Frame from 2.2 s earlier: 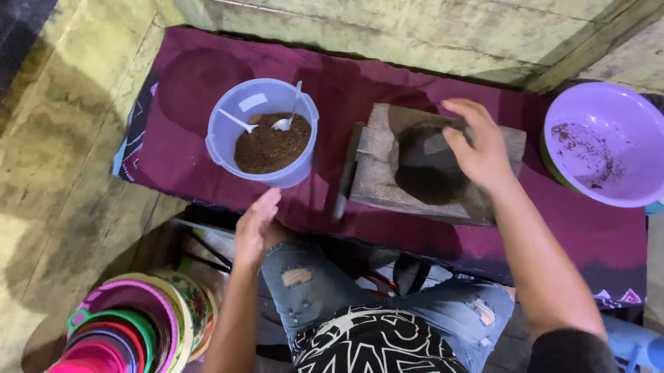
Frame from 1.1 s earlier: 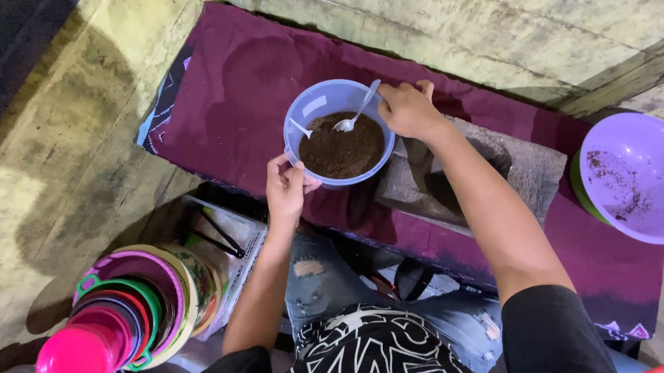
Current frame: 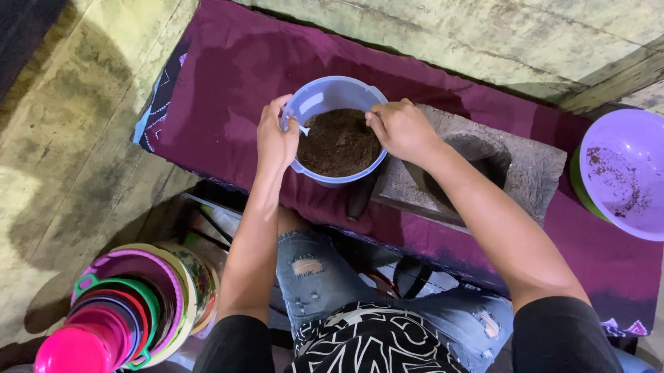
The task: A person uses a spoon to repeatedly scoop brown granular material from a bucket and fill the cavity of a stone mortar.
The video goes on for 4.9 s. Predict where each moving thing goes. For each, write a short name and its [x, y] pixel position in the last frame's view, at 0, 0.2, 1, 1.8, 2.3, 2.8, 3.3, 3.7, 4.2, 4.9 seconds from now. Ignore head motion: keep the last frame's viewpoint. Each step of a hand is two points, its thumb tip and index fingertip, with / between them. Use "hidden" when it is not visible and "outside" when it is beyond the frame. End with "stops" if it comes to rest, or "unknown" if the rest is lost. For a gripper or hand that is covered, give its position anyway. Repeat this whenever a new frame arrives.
metal spoon: [365, 128] [367, 130] [346, 92] [568, 159] [515, 180] [540, 165] [422, 111] [345, 124] [349, 112] [367, 84]
left hand: [290, 120]/[289, 98] [290, 119]/[288, 97] [292, 112]/[326, 95] [484, 129]/[496, 123] [475, 150]/[484, 145] [460, 127]/[478, 125] [322, 96]/[351, 83] [299, 103]/[313, 92] [295, 100]/[302, 81] [307, 102]/[342, 86]
right hand: [366, 115]/[373, 124] [369, 108]/[373, 123] [364, 43]/[355, 69] [576, 147]/[551, 150] [499, 181]/[495, 181] [553, 166]/[535, 165] [453, 91]/[432, 97] [353, 115]/[354, 126] [369, 94]/[361, 107] [394, 53]/[379, 73]

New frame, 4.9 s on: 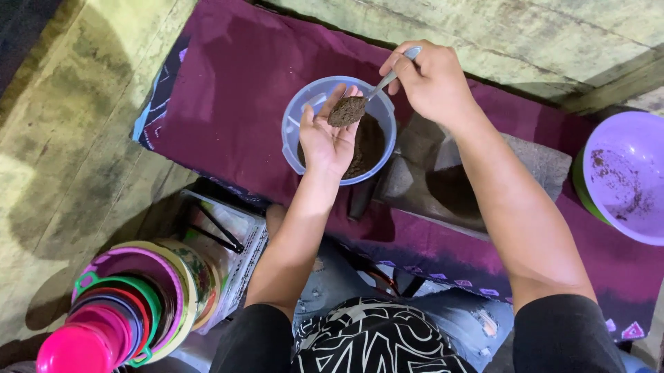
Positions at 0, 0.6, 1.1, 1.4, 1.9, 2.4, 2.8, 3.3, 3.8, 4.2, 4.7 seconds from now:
metal spoon: [371, 94] [509, 165] [480, 192] [487, 178] [474, 174] [503, 195] [499, 166] [518, 168] [418, 122] [366, 144] [364, 128]
left hand: [308, 103]/[345, 88] [474, 151]/[481, 136] [466, 149]/[478, 142] [464, 148]/[477, 141] [464, 148]/[477, 142] [463, 150]/[476, 143] [462, 149]/[476, 143] [461, 138]/[474, 132] [297, 104]/[321, 84] [296, 109]/[315, 95] [298, 105]/[312, 88]
right hand: [398, 57]/[383, 76] [521, 174]/[513, 168] [490, 195]/[483, 199] [497, 181]/[491, 183] [483, 177]/[475, 181] [506, 191]/[508, 196] [508, 155]/[496, 161] [553, 174]/[541, 167] [460, 111]/[441, 111] [370, 131]/[370, 135] [380, 108]/[372, 118]

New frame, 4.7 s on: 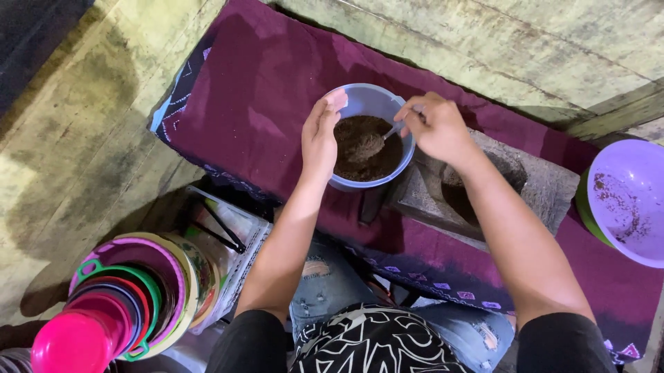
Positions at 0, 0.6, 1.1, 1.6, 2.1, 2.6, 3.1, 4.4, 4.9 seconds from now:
metal spoon: [389, 133] [388, 108] [519, 142] [500, 192] [520, 196] [517, 189] [544, 178] [356, 129] [366, 144]
left hand: [329, 106]/[343, 91] [326, 116]/[363, 101] [418, 116]/[464, 112] [491, 170]/[504, 165] [487, 168]/[501, 170] [486, 170]/[499, 173] [468, 152]/[483, 147] [325, 111]/[335, 114] [319, 111]/[333, 111]
right hand: [406, 114]/[398, 124] [413, 76]/[399, 93] [568, 117]/[540, 136] [509, 194]/[504, 195] [527, 201]/[523, 200] [530, 194]/[521, 191] [594, 179]/[571, 178] [364, 130]/[361, 135] [372, 147]/[368, 147]

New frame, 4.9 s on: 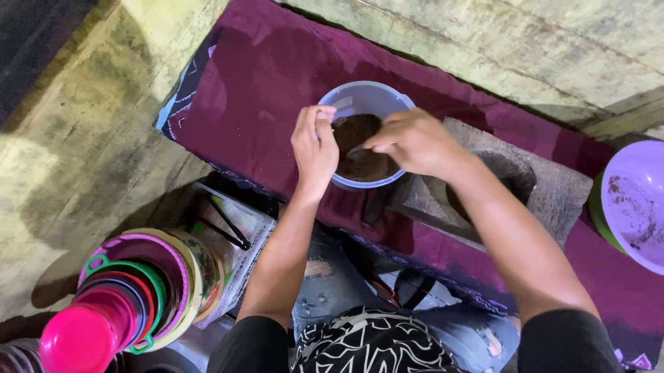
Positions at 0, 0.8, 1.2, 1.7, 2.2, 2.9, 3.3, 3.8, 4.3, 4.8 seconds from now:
metal spoon: [367, 147] [392, 136] [384, 107] [417, 107] [562, 180] [508, 204] [501, 208] [512, 211] [560, 193] [446, 136]
left hand: [320, 114]/[333, 114] [335, 117]/[342, 119] [314, 107]/[325, 89] [342, 114]/[380, 100] [492, 145]/[512, 147] [498, 180]/[508, 174] [498, 181]/[507, 178] [500, 184]/[505, 182] [484, 169]/[500, 167] [376, 114]/[398, 106]
right hand: [373, 151]/[369, 151] [406, 121]/[399, 131] [411, 68]/[396, 94] [447, 69]/[429, 92] [598, 177]/[577, 178] [513, 209]/[507, 206] [508, 207]/[498, 206] [514, 212]/[515, 209] [599, 205]/[576, 201] [495, 117]/[465, 127]

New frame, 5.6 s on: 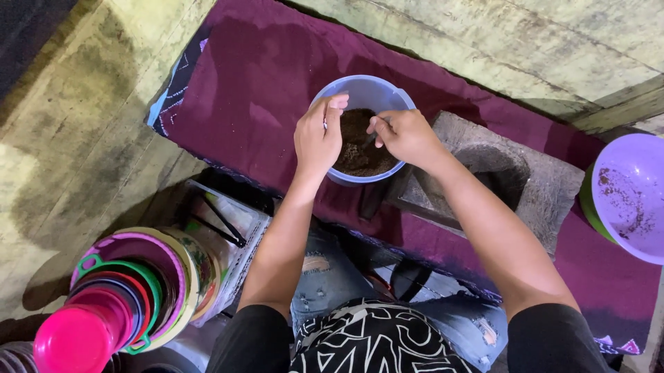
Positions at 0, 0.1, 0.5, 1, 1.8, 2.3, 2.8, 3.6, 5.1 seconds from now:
metal spoon: [371, 137] [370, 134] [382, 99] [427, 101] [488, 194] [520, 197] [489, 176] [497, 209] [526, 202]
left hand: [331, 102]/[345, 98] [330, 101]/[346, 96] [321, 87]/[334, 73] [356, 97]/[397, 91] [491, 159]/[498, 155] [489, 157]/[493, 157] [485, 153]/[494, 156] [486, 154]/[494, 156] [490, 157]/[496, 159]
right hand: [373, 121]/[372, 136] [378, 114]/[373, 130] [403, 60]/[399, 97] [464, 61]/[444, 84] [495, 192]/[490, 188] [528, 198]/[528, 197] [500, 189]/[495, 185] [514, 208]/[500, 216] [527, 201]/[519, 203]

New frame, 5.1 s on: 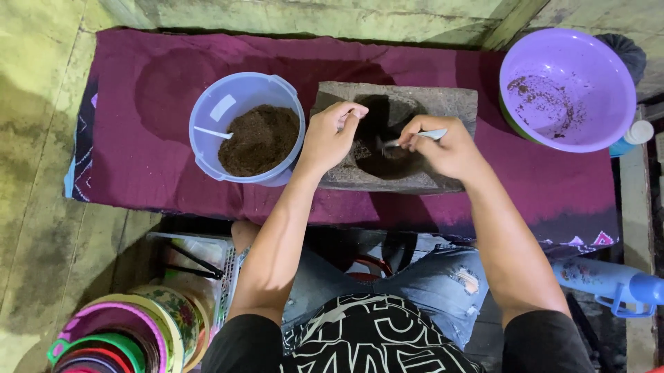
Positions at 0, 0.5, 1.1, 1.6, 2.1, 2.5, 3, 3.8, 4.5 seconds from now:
metal spoon: [408, 141] [399, 132] [403, 161] [382, 148] [399, 141] [411, 151] [407, 154] [396, 135] [324, 115]
left hand: [357, 111]/[367, 110] [354, 110]/[366, 109] [353, 111]/[364, 110] [352, 111]/[364, 110] [350, 110]/[362, 109] [358, 121]/[366, 118] [357, 122]/[365, 123] [357, 117]/[365, 119] [239, 103]/[266, 89]
right hand: [408, 140]/[402, 145] [399, 125]/[396, 121] [404, 163]/[398, 166] [388, 145]/[380, 150] [400, 136]/[395, 130] [415, 152]/[417, 150] [409, 161]/[406, 158] [403, 136]/[399, 138] [360, 96]/[346, 103]

